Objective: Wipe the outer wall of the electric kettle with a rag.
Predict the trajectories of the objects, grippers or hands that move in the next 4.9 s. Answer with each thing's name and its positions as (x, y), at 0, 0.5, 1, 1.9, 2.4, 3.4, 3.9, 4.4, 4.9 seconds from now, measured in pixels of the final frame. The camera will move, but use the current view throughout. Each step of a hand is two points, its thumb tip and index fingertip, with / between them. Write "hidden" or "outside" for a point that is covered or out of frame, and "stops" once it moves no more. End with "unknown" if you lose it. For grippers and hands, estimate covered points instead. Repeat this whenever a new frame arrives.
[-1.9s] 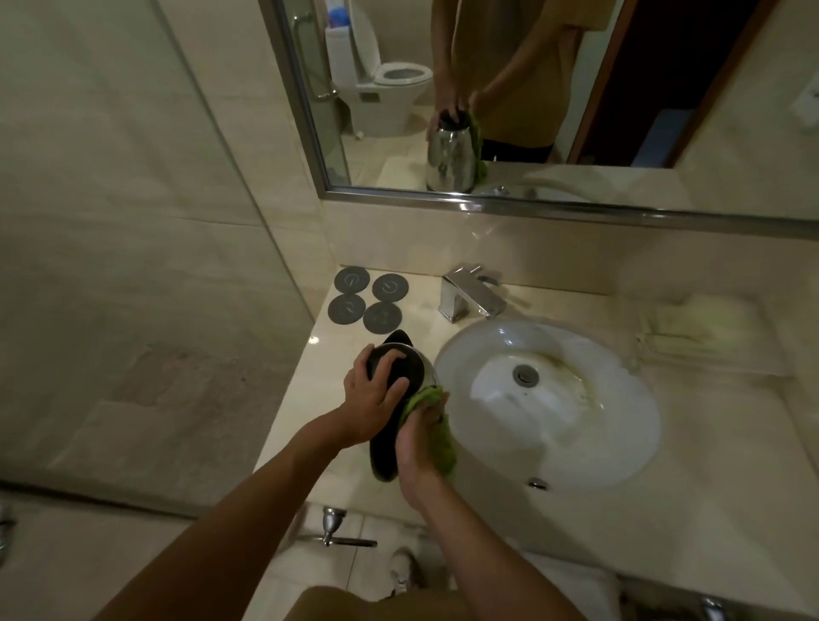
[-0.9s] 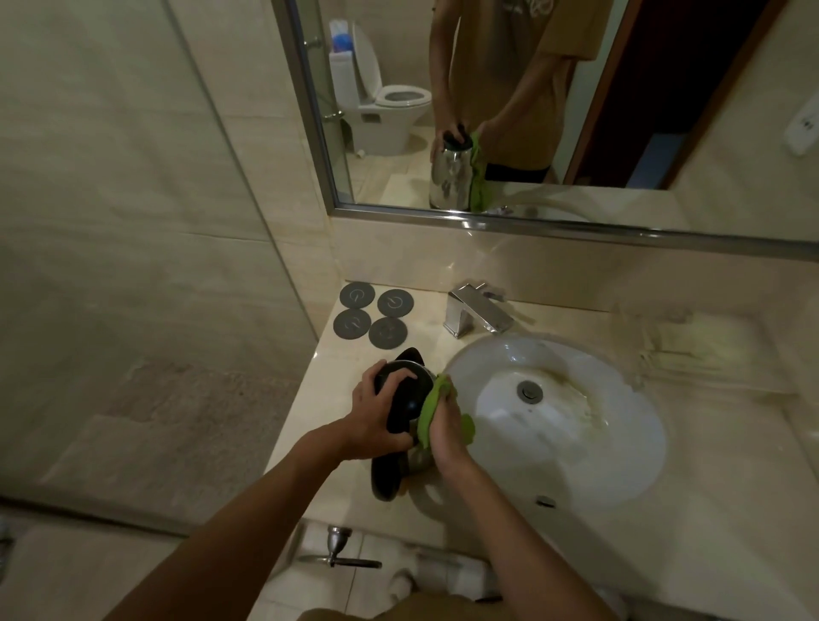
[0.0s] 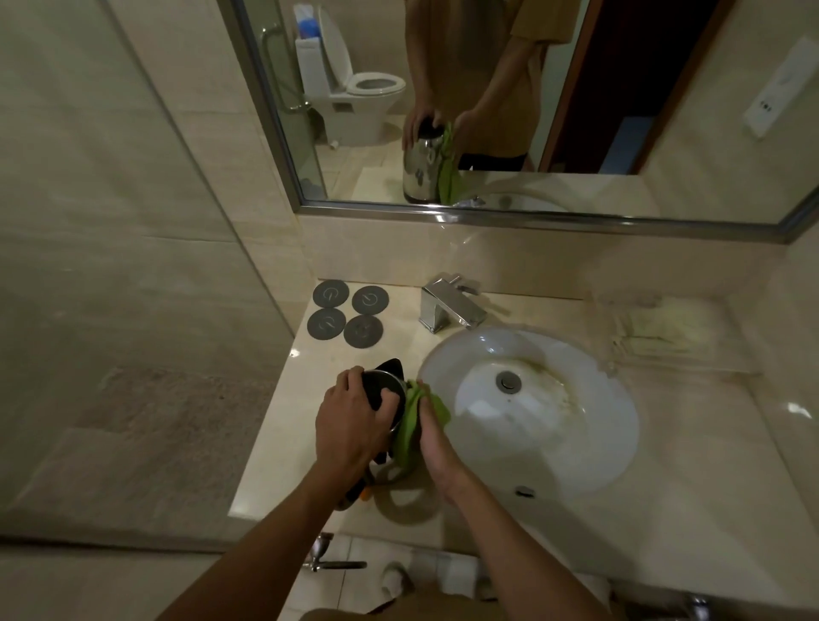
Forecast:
steel electric kettle with black handle: (385, 425) (386, 433) (385, 435) (391, 436) (390, 435) (392, 428) (399, 441) (397, 445) (395, 450)
green rag: (415, 420) (428, 435) (418, 444) (458, 444) (430, 436) (429, 413) (437, 437) (422, 411) (424, 418)
left hand: (389, 387)/(369, 376) (394, 402)/(385, 373) (383, 388)/(388, 379) (393, 394)/(385, 371) (395, 395)/(376, 377) (398, 396)/(375, 368) (405, 423)/(402, 376) (404, 431)/(397, 382) (355, 400)/(346, 385)
right hand: (425, 394)/(407, 389) (431, 409)/(409, 409) (423, 421)/(428, 406) (456, 443)/(489, 423) (441, 413)/(427, 421) (433, 383)/(400, 400) (442, 404)/(407, 423) (419, 388)/(406, 399) (424, 400)/(417, 402)

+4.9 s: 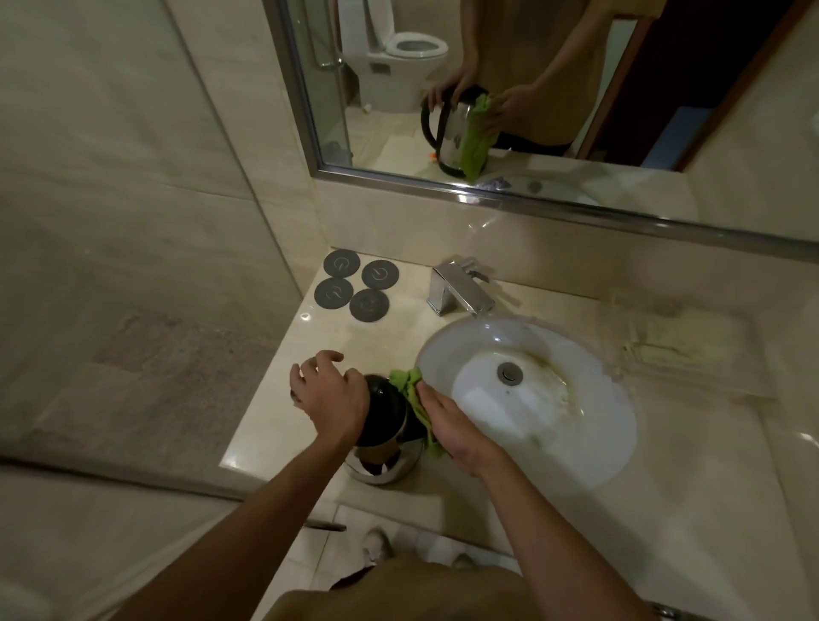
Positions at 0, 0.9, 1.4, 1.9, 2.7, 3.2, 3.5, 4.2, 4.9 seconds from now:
steel electric kettle with black handle: (381, 428) (366, 428) stops
green rag: (415, 399) (400, 396) (397, 393) (404, 447) (409, 426) (398, 385) (389, 385) (375, 369) (394, 396)
left hand: (348, 374)/(341, 357) (356, 363)/(362, 341) (360, 357)/(359, 343) (360, 357)/(359, 342) (361, 358)/(363, 343) (367, 360)/(375, 344) (373, 363)/(382, 348) (361, 346)/(378, 344) (361, 346)/(379, 348)
right hand: (416, 383)/(410, 383) (413, 373)/(397, 376) (410, 374)/(382, 378) (415, 423)/(381, 421) (423, 377)/(392, 403) (410, 391)/(393, 367) (400, 365)/(391, 350) (377, 362)/(371, 384) (377, 359)/(366, 377)

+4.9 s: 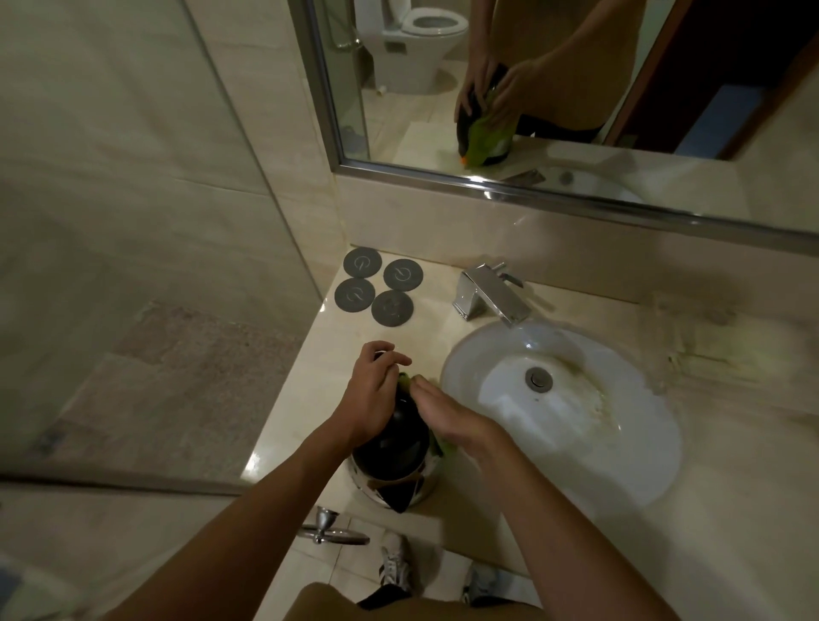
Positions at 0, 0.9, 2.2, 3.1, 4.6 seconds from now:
steel electric kettle with black handle: (394, 448) (393, 455) (392, 472) (363, 454) (377, 442)
green rag: (425, 416) (428, 419) (379, 379) (408, 403) (444, 399)
left hand: (391, 362)/(409, 363) (388, 361)/(404, 359) (428, 482)/(365, 435) (333, 461)/(325, 378) (391, 465)/(363, 376)
right hand: (407, 377)/(395, 393) (427, 392)/(413, 397) (387, 403)/(374, 371) (400, 380)/(407, 390) (459, 378)/(436, 375)

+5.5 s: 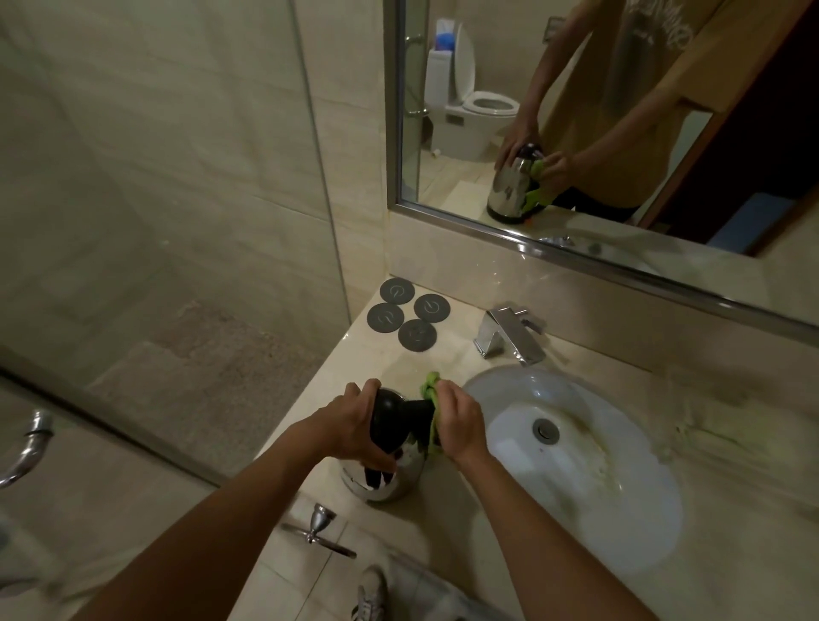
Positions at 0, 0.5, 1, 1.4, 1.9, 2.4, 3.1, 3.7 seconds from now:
green rag: (433, 405) (428, 400) (418, 402) (395, 408) (406, 406) (452, 397) (734, 596) outside
left hand: (397, 465)/(386, 386) (398, 468)/(386, 392) (398, 466)/(364, 411) (396, 466)/(365, 410) (393, 468)/(366, 406) (439, 397)/(447, 367) (698, 565)/(688, 540) outside/(712, 597)
right hand: (441, 380)/(431, 405) (398, 403)/(401, 398) (389, 406)/(387, 392) (371, 377)/(381, 401) (389, 371)/(397, 398) (433, 401)/(446, 338) (726, 604)/(754, 598) outside

